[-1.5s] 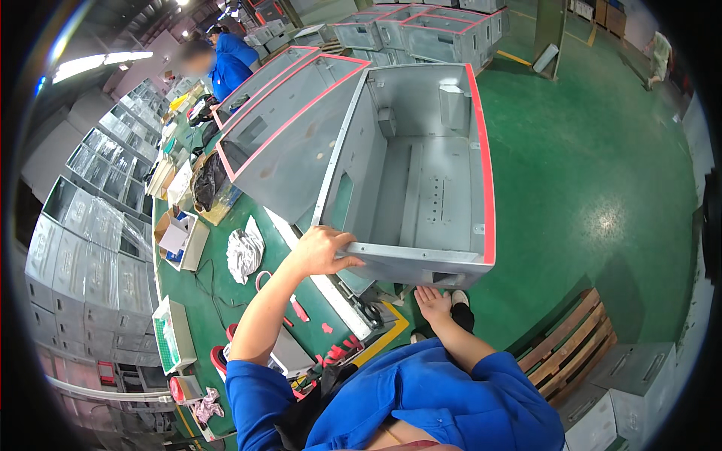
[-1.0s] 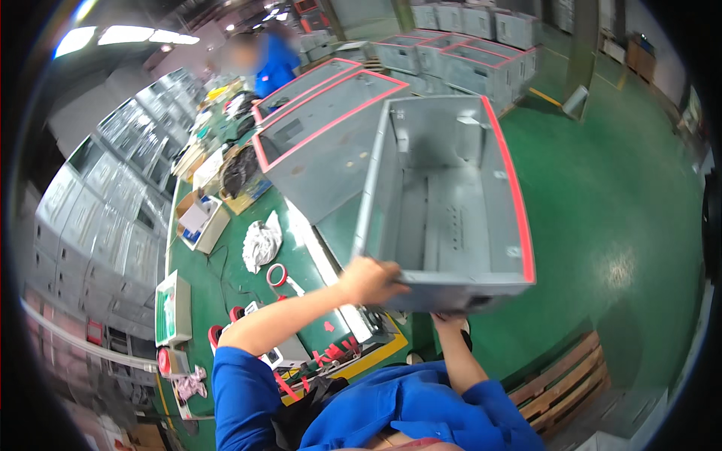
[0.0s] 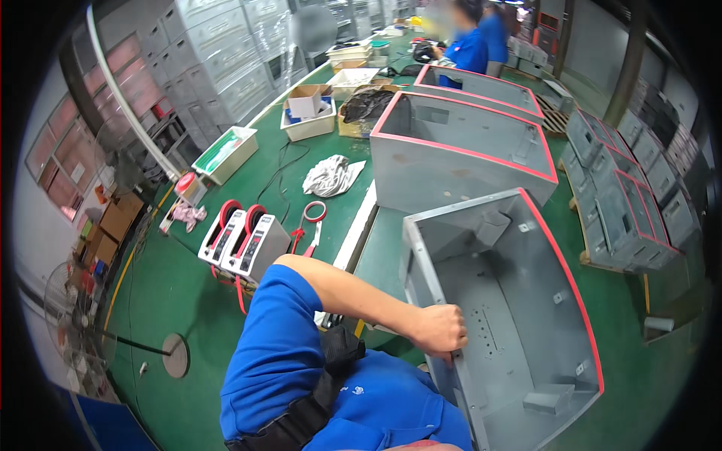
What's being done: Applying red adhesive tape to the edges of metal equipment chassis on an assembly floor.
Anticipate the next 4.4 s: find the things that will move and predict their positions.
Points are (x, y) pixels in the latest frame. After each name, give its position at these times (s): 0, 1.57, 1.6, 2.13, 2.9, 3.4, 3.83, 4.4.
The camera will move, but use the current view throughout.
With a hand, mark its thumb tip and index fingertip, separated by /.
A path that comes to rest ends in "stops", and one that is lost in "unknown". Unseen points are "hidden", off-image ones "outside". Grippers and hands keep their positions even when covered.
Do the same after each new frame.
gray metal chassis: (502, 321) (459, 261) stops
long red tape strip: hidden (232, 284) (234, 282) (212, 312) (236, 384) (390, 405) (427, 350) (448, 299)
left hand: (442, 364)/(448, 340) (221, 274)/(220, 274) (223, 272)/(223, 273) (177, 331)/(179, 334) (260, 366)/(260, 358) (351, 393)/(360, 378) (302, 324)/(308, 318) (294, 235)/(295, 238)
right hand: (483, 366)/(474, 362) (404, 359)/(402, 361) (402, 358)/(400, 361) (356, 334)/(356, 335) (274, 373)/(267, 353) (411, 384)/(407, 380) (602, 360)/(601, 360) (590, 338)/(590, 336)

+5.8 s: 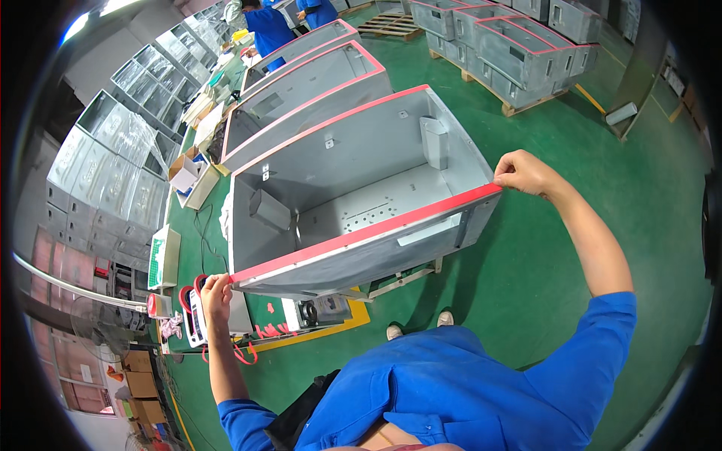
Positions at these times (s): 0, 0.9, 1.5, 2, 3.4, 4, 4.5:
long red tape strip: (367, 233) (366, 235) (366, 237) (361, 241) (344, 249) (332, 251) (327, 253)
left hand: (222, 274)/(223, 276) (221, 279)/(222, 278) (222, 279)/(224, 279) (224, 280)/(224, 282) (235, 283)/(230, 284) stops

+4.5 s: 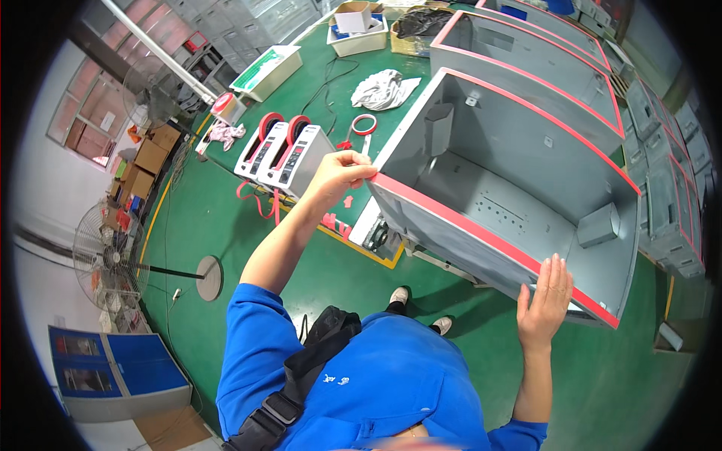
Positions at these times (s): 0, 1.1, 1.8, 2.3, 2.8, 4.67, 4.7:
long red tape strip: (494, 242) (480, 234) (481, 230) (481, 228) (498, 244) (543, 268) (543, 268)
left hand: (373, 169)/(367, 169) (382, 172)/(373, 172) (385, 172)/(378, 171) (369, 167)/(366, 151) (361, 182)/(367, 164) (351, 229)/(361, 219) (343, 223)/(353, 214)
right hand: (530, 286)/(549, 261) (474, 252)/(486, 222) (479, 251)/(488, 221) (477, 249)/(486, 219) (372, 206)/(376, 175) (415, 259)/(435, 239) (401, 258)/(418, 238)

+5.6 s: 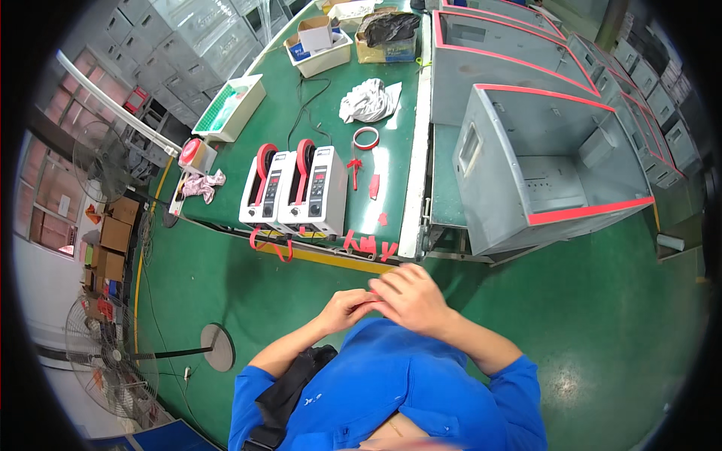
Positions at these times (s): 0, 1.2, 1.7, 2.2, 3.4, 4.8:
short red tape strip: (370, 299) (511, 141) (512, 138) (507, 141) (504, 149) (503, 151)
left hand: (374, 307)/(377, 299) (451, 88)/(450, 87) (465, 76)/(460, 76) (466, 75)/(460, 76) (471, 78)/(468, 77) (470, 78)/(468, 78)
right hand: (382, 305)/(380, 286) (562, 219)/(561, 205) (548, 219)/(550, 225) (540, 228)/(540, 232) (532, 229)/(531, 235) (530, 228)/(530, 234)

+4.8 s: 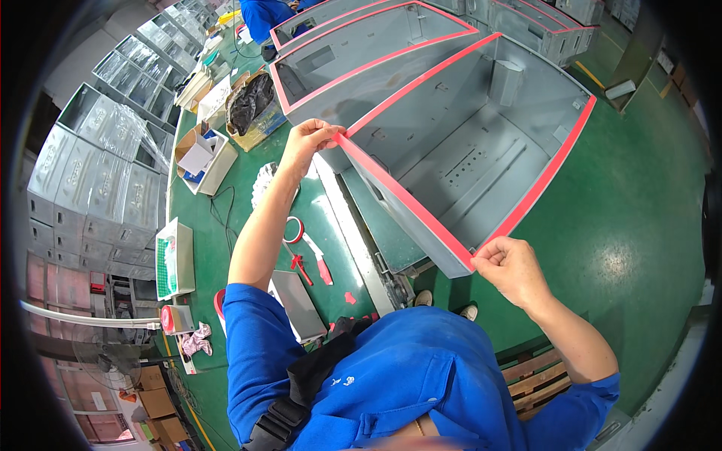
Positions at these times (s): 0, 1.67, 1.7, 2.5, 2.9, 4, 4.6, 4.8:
short red tape strip: (406, 197) (404, 193) (404, 191) (407, 190) (398, 189) stops
left hand: (333, 129)/(332, 130) (350, 133)/(350, 133) (351, 133)/(351, 133) (353, 135)/(352, 135) (353, 136)/(351, 137) (341, 128)/(350, 130) (348, 133)/(354, 132) (352, 135)/(360, 132)
right hand: (478, 261)/(482, 263) (493, 282)/(485, 268) (493, 282)/(485, 268) unknown

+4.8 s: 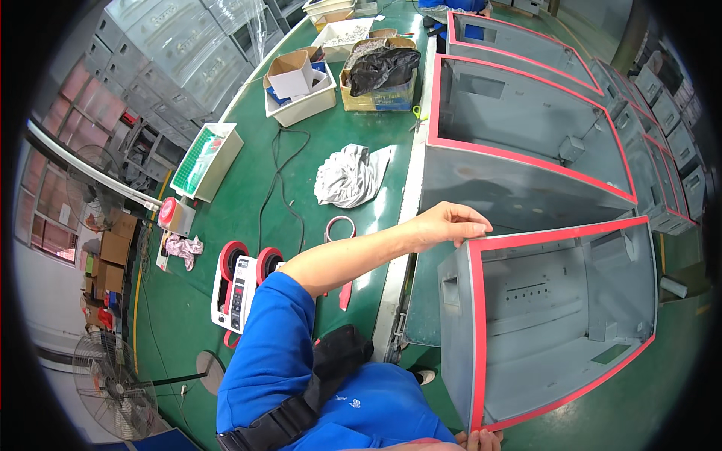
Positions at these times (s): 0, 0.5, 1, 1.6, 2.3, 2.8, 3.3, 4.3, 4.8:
gray metal chassis: (547, 321) (548, 317) (547, 297) stops
short red tape strip: (479, 333) (482, 346) (478, 371) stops
left hand: (480, 231)/(486, 230) (482, 230)/(484, 223) (447, 306)/(453, 289) (454, 408)/(462, 398) (455, 413)/(464, 404) (456, 413)/(464, 404) (456, 416)/(463, 407) (457, 418)/(464, 411) (471, 423)/(477, 415)
right hand: (467, 437)/(473, 433) (472, 430)/(474, 427) (504, 421)/(505, 417) (492, 413)/(482, 412) (492, 411)/(483, 410) (492, 413)/(485, 414) (495, 411)/(485, 413) (494, 417)/(483, 420) (496, 427)/(484, 427)

